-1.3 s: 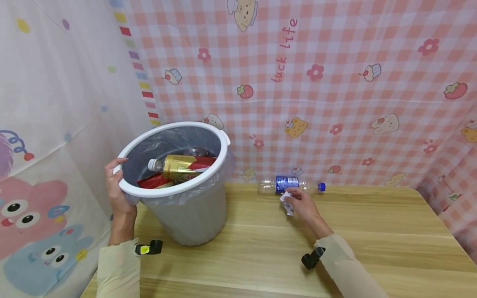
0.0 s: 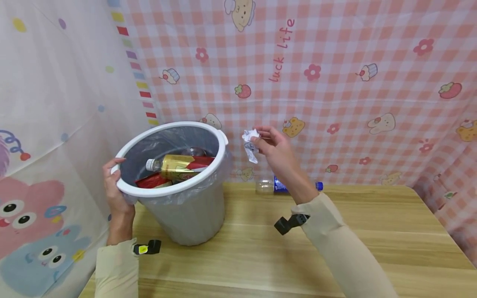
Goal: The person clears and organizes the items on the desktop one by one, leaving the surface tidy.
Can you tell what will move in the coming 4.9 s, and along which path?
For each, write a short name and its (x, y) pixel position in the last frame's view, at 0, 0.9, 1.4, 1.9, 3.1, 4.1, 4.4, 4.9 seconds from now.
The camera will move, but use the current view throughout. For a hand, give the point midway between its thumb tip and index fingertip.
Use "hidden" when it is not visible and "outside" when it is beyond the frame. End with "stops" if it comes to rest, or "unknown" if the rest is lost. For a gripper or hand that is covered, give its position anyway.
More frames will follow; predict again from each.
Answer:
crumpled white paper: (250, 144) (199, 152) hidden hidden hidden hidden hidden hidden
right hand: (250, 135) (203, 135) (225, 136) (266, 145) (317, 179) (303, 183) (299, 186) (299, 189)

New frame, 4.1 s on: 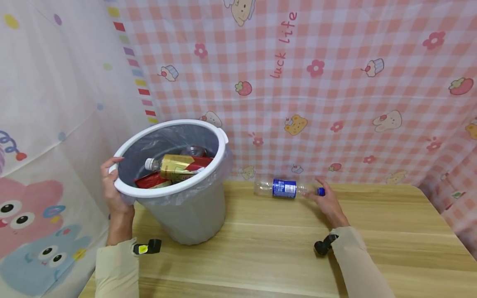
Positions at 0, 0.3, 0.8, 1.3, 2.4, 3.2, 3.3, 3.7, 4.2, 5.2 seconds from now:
clear plastic bottle with blue label and cap: (288, 189) (287, 191) (286, 193) (290, 187) (273, 138) (222, 126) (217, 127) (200, 126) (179, 138) (174, 153)
right hand: (306, 182) (301, 185) (301, 188) (305, 185) (296, 139) (254, 124) (250, 124) (230, 123) (201, 130) (197, 139)

